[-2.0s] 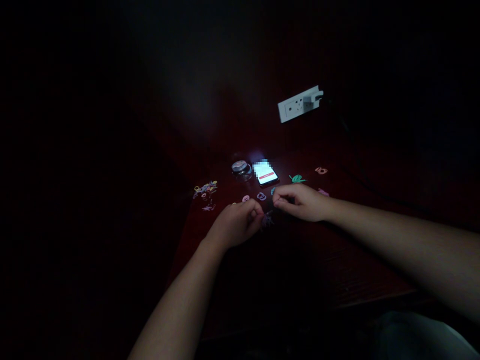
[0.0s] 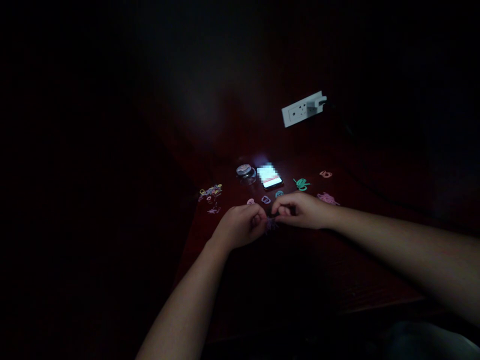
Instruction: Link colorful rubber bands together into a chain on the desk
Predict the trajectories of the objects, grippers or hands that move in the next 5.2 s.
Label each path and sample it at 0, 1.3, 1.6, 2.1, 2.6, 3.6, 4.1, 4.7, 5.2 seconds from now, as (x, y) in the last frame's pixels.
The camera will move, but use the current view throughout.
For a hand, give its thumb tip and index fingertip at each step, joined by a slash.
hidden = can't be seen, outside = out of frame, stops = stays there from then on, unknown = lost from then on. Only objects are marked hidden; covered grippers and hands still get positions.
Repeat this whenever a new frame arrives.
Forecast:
small purple rubber band: (269, 217) (258, 222) (259, 218) hidden hidden hidden hidden hidden hidden
small purple rubber band: hidden hidden hidden hidden (214, 216) (277, 214) (282, 220) stops
left hand: (262, 223)/(263, 224) (254, 223)/(255, 226) (256, 217)/(258, 221) (257, 215)/(262, 212) (214, 221)/(212, 221) (273, 218)/(273, 220) (278, 222)/(279, 226) (275, 219)/(276, 223) (276, 221)/(277, 222)
right hand: (277, 220)/(276, 218) (279, 208)/(283, 210) (280, 206)/(283, 209) (280, 206)/(282, 208) (281, 208)/(284, 209) (280, 229)/(279, 218) (280, 220)/(286, 227) (281, 219)/(291, 221) (279, 221)/(288, 223)

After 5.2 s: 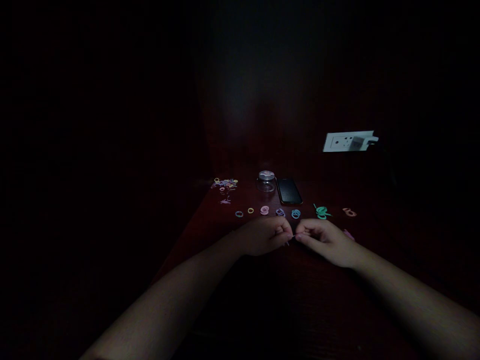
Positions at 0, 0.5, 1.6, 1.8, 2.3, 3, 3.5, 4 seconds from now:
small purple rubber band: (294, 236) (289, 236) (287, 227) (279, 223) (285, 228) (283, 229) (277, 226) (275, 231)
left hand: (291, 237)/(290, 239) (285, 238)/(285, 239) (279, 231)/(281, 232) (278, 228)/(278, 228) (277, 230)/(279, 230) (277, 229)/(278, 230) (272, 225)/(273, 227) (272, 231)/(275, 234)
right hand: (294, 239)/(301, 244) (305, 225)/(312, 237) (290, 195)/(291, 200) (280, 220)/(281, 232) (290, 227)/(295, 238) (288, 231)/(286, 232) (293, 230)/(292, 232) (291, 227)/(287, 230)

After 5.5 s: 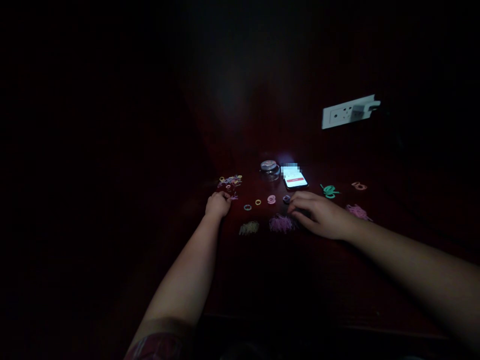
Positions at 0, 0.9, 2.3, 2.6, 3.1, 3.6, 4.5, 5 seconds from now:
small pink rubber band: hidden hidden (250, 189) (288, 203) (288, 202) (289, 205) stops
left hand: (231, 199)/(229, 198) (227, 196)/(228, 195) (249, 188)/(250, 188) (282, 204)/(285, 201) (286, 204)/(286, 201) (286, 208)/(288, 202) (282, 204)/(282, 204) (285, 206)/(284, 206)
right hand: (294, 214)/(289, 214) (294, 216)/(288, 217) (294, 212)/(290, 213) (289, 208)/(289, 206) (291, 205)/(290, 207) (295, 208)/(296, 212) (298, 208)/(299, 208) (291, 210)/(291, 209)

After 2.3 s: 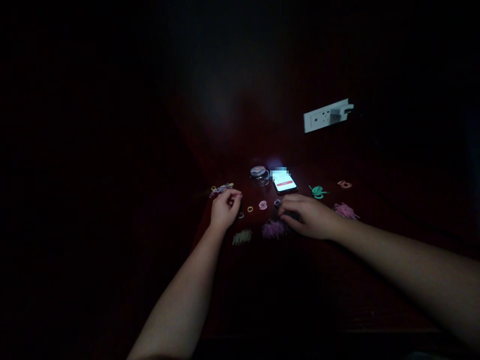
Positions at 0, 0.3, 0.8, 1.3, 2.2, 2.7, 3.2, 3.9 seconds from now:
small pink rubber band: (241, 197) (277, 209) stops
left hand: (239, 196)/(241, 195) (272, 210)/(275, 207) (275, 209)/(276, 206) (276, 214)/(277, 208) (272, 210)/(272, 210) stops
right hand: (284, 217)/(280, 218) (279, 214)/(278, 211) (280, 210)/(280, 212) (284, 212)/(286, 216) (287, 212)/(289, 213) (281, 216)/(281, 214) (283, 212)/(283, 214) (283, 213)/(285, 217)

